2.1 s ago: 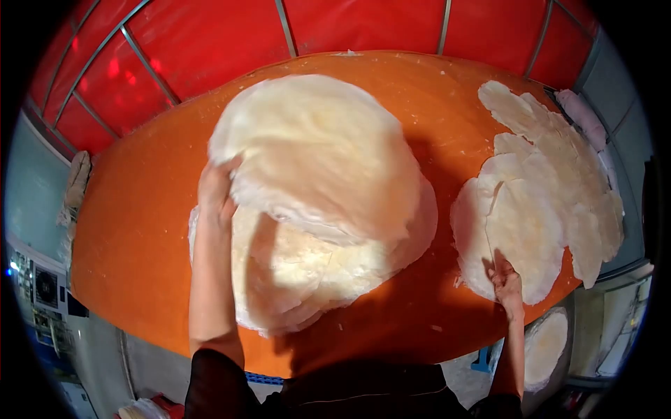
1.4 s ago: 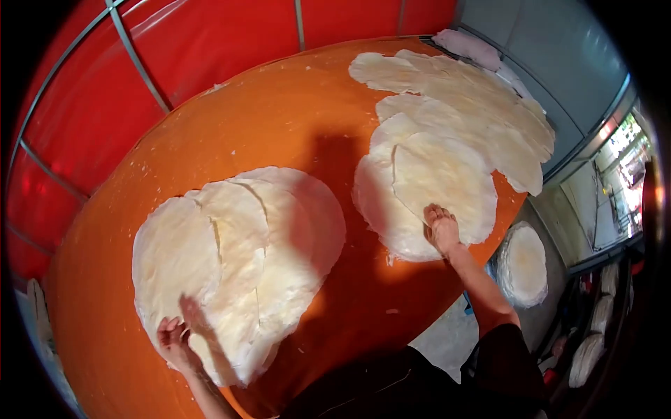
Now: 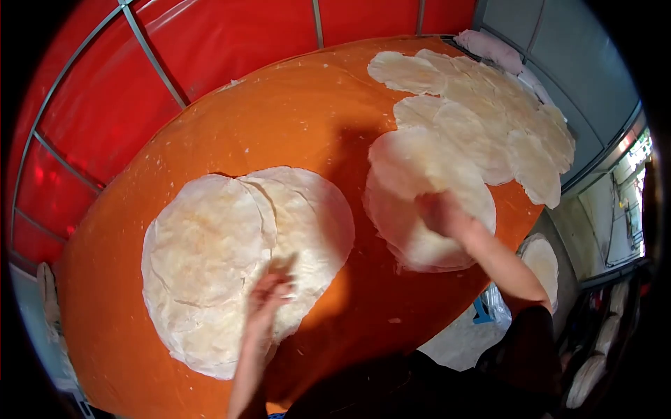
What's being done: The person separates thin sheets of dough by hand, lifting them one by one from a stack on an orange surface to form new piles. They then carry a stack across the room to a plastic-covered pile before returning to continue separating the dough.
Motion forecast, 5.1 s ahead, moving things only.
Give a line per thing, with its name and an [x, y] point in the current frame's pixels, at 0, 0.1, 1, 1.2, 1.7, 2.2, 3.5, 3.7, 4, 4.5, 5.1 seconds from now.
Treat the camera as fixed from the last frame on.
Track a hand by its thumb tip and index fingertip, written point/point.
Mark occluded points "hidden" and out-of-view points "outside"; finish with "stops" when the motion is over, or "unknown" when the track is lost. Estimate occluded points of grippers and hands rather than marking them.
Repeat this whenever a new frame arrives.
thin round dough sheet: [421, 180] [398, 214] [233, 279] [233, 279] [233, 279] hidden hidden hidden hidden hidden hidden
thin round dough sheet: hidden hidden [419, 242] [408, 263] [311, 289] [206, 284] hidden hidden hidden hidden hidden
thin round dough sheet: hidden hidden hidden [425, 268] [457, 217] [233, 147] hidden hidden hidden hidden hidden
large loose pile of dough sheets: [257, 267] [257, 267] [257, 267] [257, 267] [257, 267] [257, 267] [216, 283] [231, 293] [284, 298] [283, 317] [253, 338]
left hand: [282, 285]/[279, 273] [327, 279]/[328, 266] [331, 306]/[334, 294] [368, 290]/[369, 275] [246, 282]/[236, 265] [179, 350]/[173, 348] [201, 368]/[200, 352] [255, 384]/[260, 372] [347, 382]/[354, 367] [325, 383]/[322, 371] [246, 364]/[250, 363]
right hand: [425, 216]/[421, 207] [406, 256]/[401, 241] [416, 301]/[411, 293] [397, 325]/[396, 292] [515, 176]/[511, 173] [256, 216]/[232, 204] [258, 281]/[247, 283] [286, 276]/[275, 277] [358, 239]/[344, 243] [398, 278]/[395, 261] [292, 334]/[281, 314]

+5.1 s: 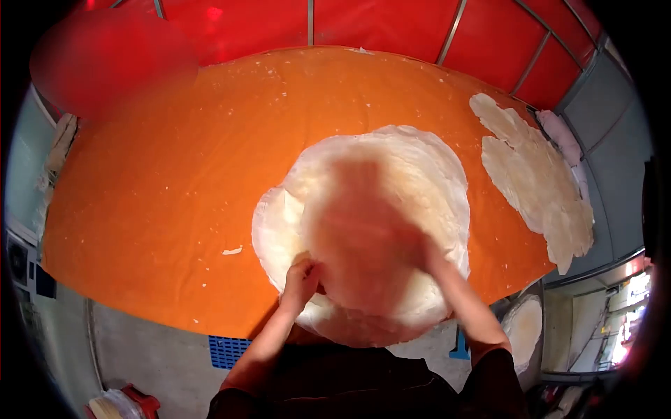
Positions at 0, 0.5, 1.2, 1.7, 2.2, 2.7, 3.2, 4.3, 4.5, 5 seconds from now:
small stack of round dough sheets: [372, 225] [367, 219] [358, 191] [386, 201] [363, 177] [359, 145] [333, 183] [338, 204] [331, 233] [423, 128]
left hand: [321, 268]/[323, 269] [321, 255]/[334, 251] [298, 221]/[303, 217] [314, 220]/[325, 216] [324, 244]/[329, 226] [259, 231]/[249, 223] [247, 232]/[270, 228] [262, 254]/[267, 260] [259, 241]/[267, 245] [294, 251]/[296, 244]
right hand: [398, 245]/[394, 226] [348, 289]/[346, 261] [387, 223]/[371, 204] [390, 267]/[386, 241] [372, 226]/[366, 208] [394, 162]/[384, 154] [349, 240]/[323, 213] [349, 252]/[332, 233] [293, 290]/[294, 265] [480, 111]/[462, 94]

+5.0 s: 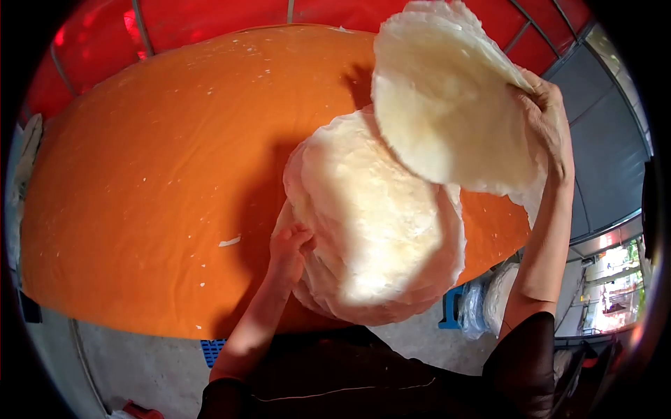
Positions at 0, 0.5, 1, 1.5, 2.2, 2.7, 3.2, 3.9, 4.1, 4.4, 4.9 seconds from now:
small stack of round dough sheets: [456, 105] [409, 146] [388, 141] [387, 152] [412, 195] [407, 194] [404, 203] [452, 183] [414, 181] [369, 231] [377, 229]
left hand: [306, 234]/[306, 226] [330, 212]/[330, 203] [336, 221]/[335, 209] [328, 212]/[328, 197] [357, 270]/[367, 257] [373, 254]/[375, 238] [367, 263]/[378, 242] [323, 226]/[347, 219] [306, 241]/[315, 223] [311, 243]/[294, 223] [315, 235]/[292, 231]
right hand: [509, 96]/[495, 79] [439, 151]/[426, 141] [380, 180]/[375, 165] [401, 166]/[400, 157] [406, 240]/[403, 224] [416, 244]/[405, 225] [390, 262]/[389, 228] [539, 213]/[533, 170] [518, 181]/[510, 162] [438, 226]/[435, 217] [430, 233]/[436, 216]

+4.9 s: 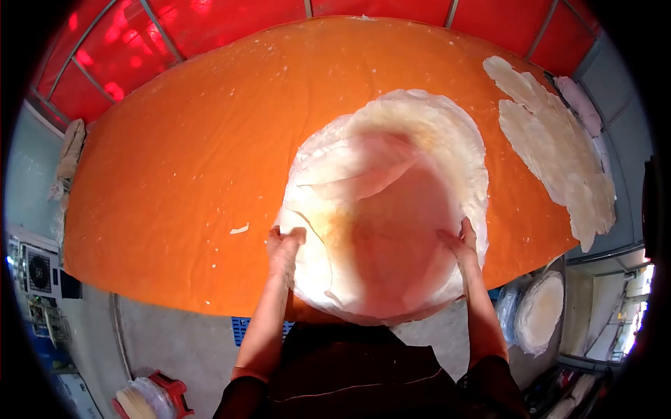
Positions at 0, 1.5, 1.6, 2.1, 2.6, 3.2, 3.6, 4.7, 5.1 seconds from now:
small stack of round dough sheets: [375, 225] [373, 218] [375, 221] [361, 224] [349, 218] [342, 223] [346, 219] [179, 207] [191, 208]
left hand: [306, 228]/[291, 223] [301, 226]/[300, 217] [303, 236]/[300, 222] [286, 249]/[283, 236] [279, 240]/[265, 229] [260, 218]/[250, 207] [268, 222]/[266, 218] [153, 222]/[144, 207] [171, 227]/[159, 207]
right hand: [440, 233]/[450, 214] [450, 231]/[458, 219] [448, 237]/[457, 219] [426, 245]/[439, 241] [425, 234]/[429, 225] [422, 242]/[423, 230] [419, 212]/[424, 206] [209, 184]/[223, 162] [209, 195]/[211, 171]

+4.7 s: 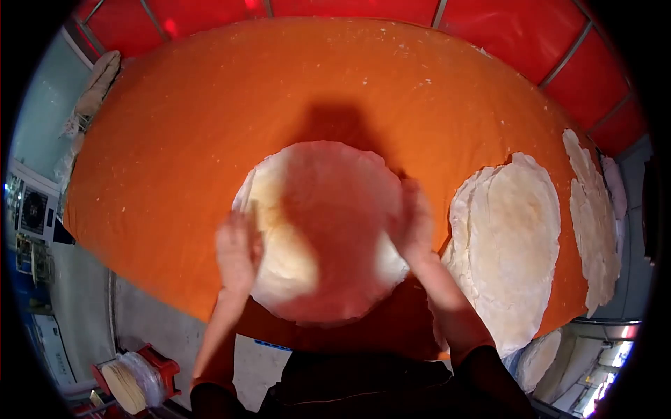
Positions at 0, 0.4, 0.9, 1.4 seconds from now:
left hand: [259, 237]/[248, 213] [274, 242]/[256, 208] [260, 243]/[233, 217] [248, 243]/[230, 221]
right hand: [381, 214]/[397, 188] [354, 218]/[359, 185] [387, 193]/[399, 187] [386, 166]/[397, 156]

